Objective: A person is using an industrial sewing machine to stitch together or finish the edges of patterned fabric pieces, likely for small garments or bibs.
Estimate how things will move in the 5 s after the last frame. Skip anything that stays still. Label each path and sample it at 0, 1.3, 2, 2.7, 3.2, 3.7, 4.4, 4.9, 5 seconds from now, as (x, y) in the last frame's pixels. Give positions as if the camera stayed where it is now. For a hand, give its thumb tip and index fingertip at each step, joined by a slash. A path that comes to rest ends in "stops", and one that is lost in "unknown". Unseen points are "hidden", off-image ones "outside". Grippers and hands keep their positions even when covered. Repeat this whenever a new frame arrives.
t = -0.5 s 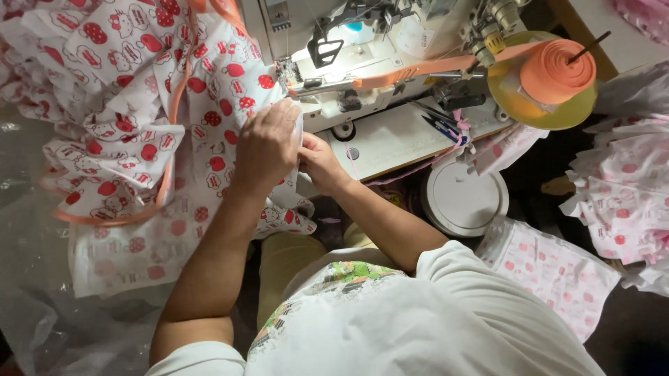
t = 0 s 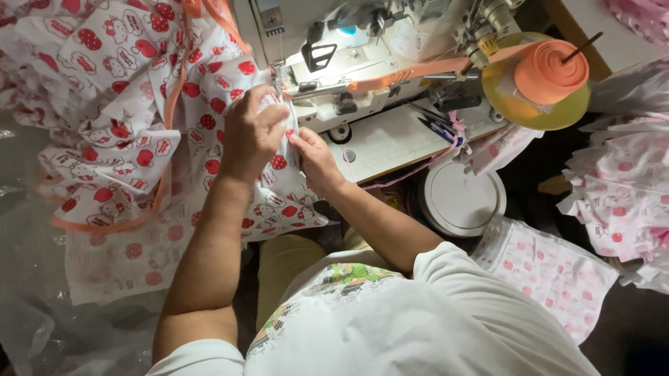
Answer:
strawberry-print fabric piece with orange trim: (243, 136) (271, 133) (230, 90) (214, 80) (206, 93) stops
strawberry-print white fabric panel: hidden hidden hidden hidden hidden hidden (137, 205) (225, 288) (240, 229)
bunch of orange-trimmed printed fabric pieces: (104, 115) (104, 115) (104, 115) (95, 120) (74, 123) (55, 125) (80, 86) stops
left hand: (276, 118)/(283, 113) (252, 181)/(270, 161) (277, 126)/(280, 111) (217, 99)/(211, 80) unknown
right hand: (292, 137)/(290, 141) (319, 148)/(317, 149) (291, 137)/(293, 138) (306, 143)/(305, 149) (301, 158)/(301, 158) (300, 162)/(300, 163) (177, 217)/(172, 217) (278, 240)/(294, 238) (286, 133)/(276, 143)

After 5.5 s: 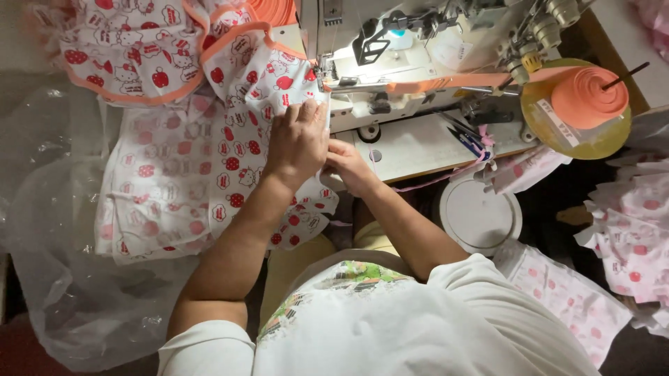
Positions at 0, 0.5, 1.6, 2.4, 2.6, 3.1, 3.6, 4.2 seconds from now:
strawberry-print white fabric panel: (270, 172) (278, 166) (298, 162) (277, 139) (263, 124) (257, 128) (267, 132) (264, 125)
left hand: (325, 127)/(324, 105) (316, 113)/(319, 103) (322, 117)/(330, 102) (249, 99)/(254, 108) (307, 128)/(318, 120) (312, 105)/(310, 87) (297, 68)/(284, 49) (317, 104)/(310, 87)
right hand: (317, 154)/(316, 155) (328, 136)/(327, 140) (328, 134)/(330, 142) (323, 129)/(321, 129) (314, 137)/(314, 133) (323, 128)/(321, 132) (309, 148)/(304, 148) (315, 139)/(313, 139)

